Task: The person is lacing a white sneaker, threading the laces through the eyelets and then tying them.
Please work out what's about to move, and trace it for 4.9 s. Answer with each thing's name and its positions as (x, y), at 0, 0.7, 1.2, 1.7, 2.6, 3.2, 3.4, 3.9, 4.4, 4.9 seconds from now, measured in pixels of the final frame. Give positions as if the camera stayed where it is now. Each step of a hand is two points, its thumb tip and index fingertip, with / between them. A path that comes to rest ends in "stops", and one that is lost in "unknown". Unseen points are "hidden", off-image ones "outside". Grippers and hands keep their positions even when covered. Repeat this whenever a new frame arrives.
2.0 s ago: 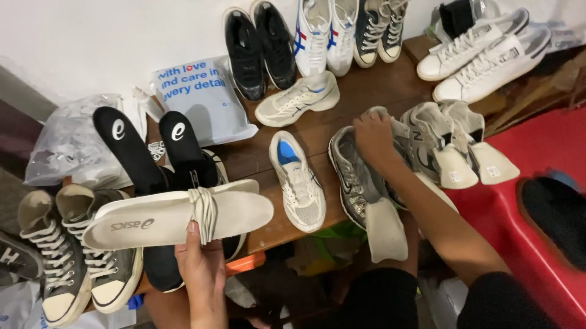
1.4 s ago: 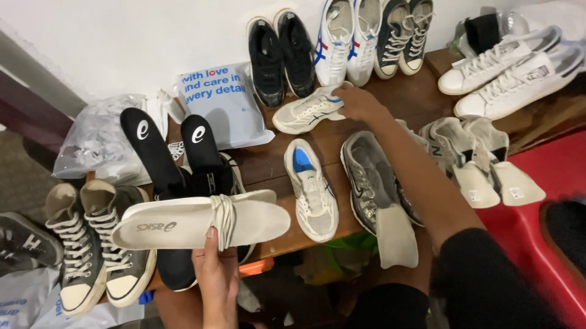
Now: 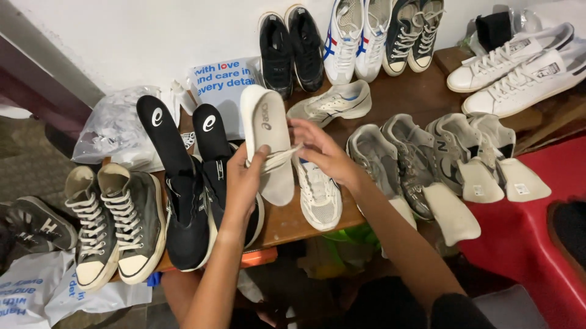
beige Asics insole: (273, 146) (261, 151) (232, 83) (246, 111) (179, 83) (224, 80) (216, 84) (141, 67) (233, 107) (147, 84)
beige Asics insole: (251, 133) (282, 175) (215, 54) (273, 115) hidden hidden hidden hidden hidden hidden
white shoelace: (277, 158) (267, 157) (254, 84) (256, 124) (213, 99) (252, 83) (243, 84) (173, 72) (245, 112) (179, 95)
white shoelace: hidden hidden hidden hidden hidden hidden hidden (277, 176) (284, 192) (284, 192)
left hand: (267, 145)/(267, 140) (253, 129)/(256, 124) (221, 93)/(202, 80) (221, 97)/(221, 79) (155, 90)/(148, 99) (209, 94)/(179, 85) (201, 100)/(170, 94) (122, 85)/(107, 82) (206, 96)/(199, 77) (123, 94)/(105, 86)
right hand: (298, 154)/(291, 119) (333, 135)/(322, 141) (312, 175)/(308, 173) (318, 141)/(315, 100) (315, 158)/(312, 163) (255, 129)/(256, 106) (255, 126)/(265, 123) (301, 152)/(294, 140) (270, 128)/(264, 116) (304, 143)/(300, 149)

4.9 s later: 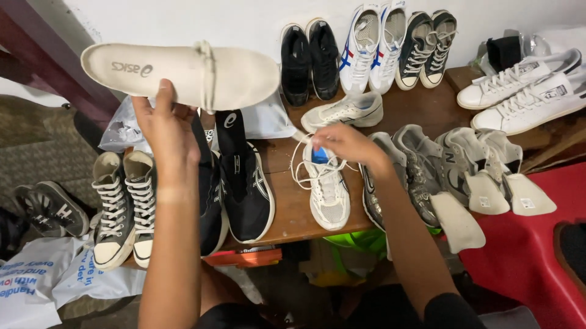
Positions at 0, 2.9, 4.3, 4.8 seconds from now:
beige Asics insole: (181, 75) (130, 121) (282, 160) (324, 129)
beige Asics insole: hidden hidden (255, 131) (262, 164)
white shoelace: (208, 87) (241, 81) hidden (255, 151)
white shoelace: (307, 169) (256, 141) (296, 199) (296, 199)
left hand: (160, 82)/(144, 74) (125, 131)/(86, 122) (258, 131)/(272, 137) (261, 142)/(264, 141)
right hand: (318, 142)/(313, 147) outside/(261, 20) (288, 156)/(293, 150) (333, 115)/(335, 112)

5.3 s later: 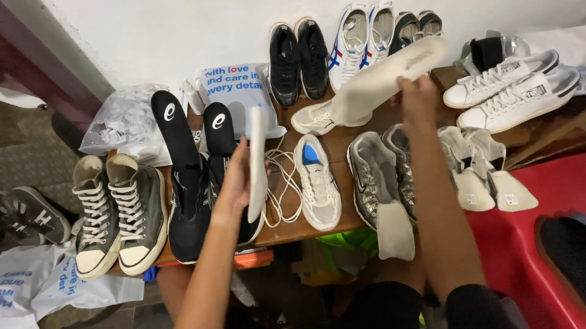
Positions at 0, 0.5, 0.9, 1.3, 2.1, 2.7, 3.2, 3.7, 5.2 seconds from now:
beige Asics insole: (386, 80) (383, 78) (335, 102) (332, 103) (327, 104) stops
beige Asics insole: (256, 164) (293, 175) (275, 176) (276, 167) (334, 104) (321, 128) (316, 150) (315, 165) (314, 160)
left hand: (245, 136)/(260, 148) (284, 172)/(284, 154) (262, 178)/(261, 161) (264, 168)/(263, 155) (311, 173)/(313, 166) (338, 213)/(321, 185) (331, 214)/(318, 186) (334, 215)/(315, 195) (339, 225)/(316, 190)
right hand: (401, 76)/(404, 74) (407, 82)/(415, 76) (354, 96)/(358, 100) (347, 106)/(361, 102) (340, 114)/(351, 103) (326, 126)/(329, 105) (321, 148)/(316, 134) (319, 151)/(315, 142) (309, 134)/(307, 136)

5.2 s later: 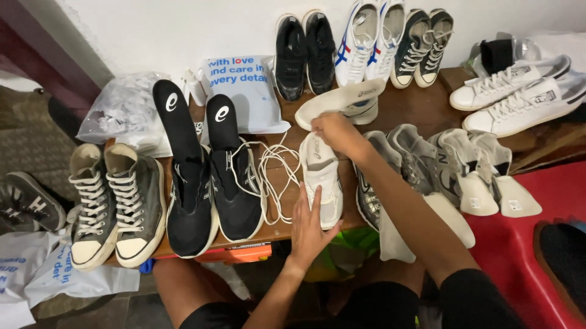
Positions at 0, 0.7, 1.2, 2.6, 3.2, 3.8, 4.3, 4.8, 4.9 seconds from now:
left hand: (341, 221)/(320, 186) (339, 220)/(318, 185) (338, 220)/(317, 186) (328, 196)/(331, 172) (327, 195)/(324, 171) (318, 186)/(319, 169) (301, 171)/(303, 167) (303, 167)/(310, 164) (304, 168)/(310, 168)
right hand: (315, 129)/(312, 130) (314, 134)/(317, 139) (314, 138)/(317, 142) (318, 166)/(321, 167) (318, 172)/(319, 171) (320, 170)/(318, 171) (303, 165)/(309, 167) (312, 164)/(316, 167) (315, 166)/(316, 163)

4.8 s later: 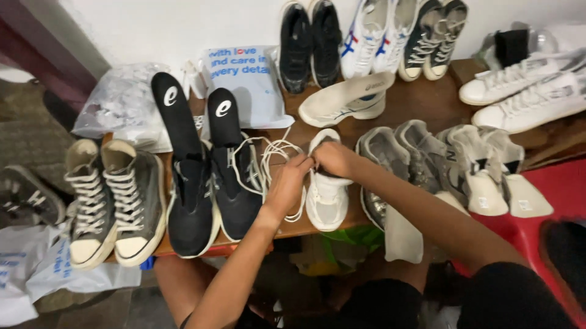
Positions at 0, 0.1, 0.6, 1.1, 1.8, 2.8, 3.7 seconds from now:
white shoelace: (259, 163) (259, 163) (259, 163) (259, 163) (259, 163) (268, 158) (250, 171)
left hand: (308, 170)/(315, 167) (309, 171)/(315, 171) (311, 173)/(321, 171) (318, 164)/(311, 154) (312, 160)/(305, 155) (260, 161)/(266, 152) (231, 163)/(237, 155)
right hand: (317, 165)/(321, 168) (320, 167)/(321, 165) (326, 166)/(320, 170) (346, 160)/(345, 165) (340, 185)/(334, 167) (312, 174)/(306, 165) (272, 129)/(257, 111)

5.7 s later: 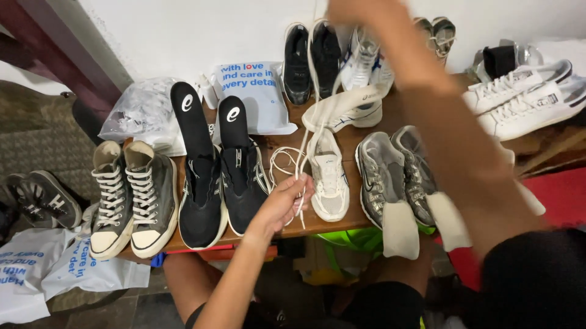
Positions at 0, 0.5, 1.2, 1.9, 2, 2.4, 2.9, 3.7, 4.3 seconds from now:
white shoelace: (314, 119) (296, 152) (299, 163) (298, 163) (299, 163) (318, 159) (293, 170) (314, 166) (317, 162)
left hand: (303, 174)/(311, 185) (296, 171)/(306, 172) (298, 179)/(310, 182) (290, 178)/(302, 181) (288, 171)/(297, 175) (265, 107)/(270, 113) (205, 106)/(217, 112) (309, 160)/(320, 161) (314, 152)/(330, 164)

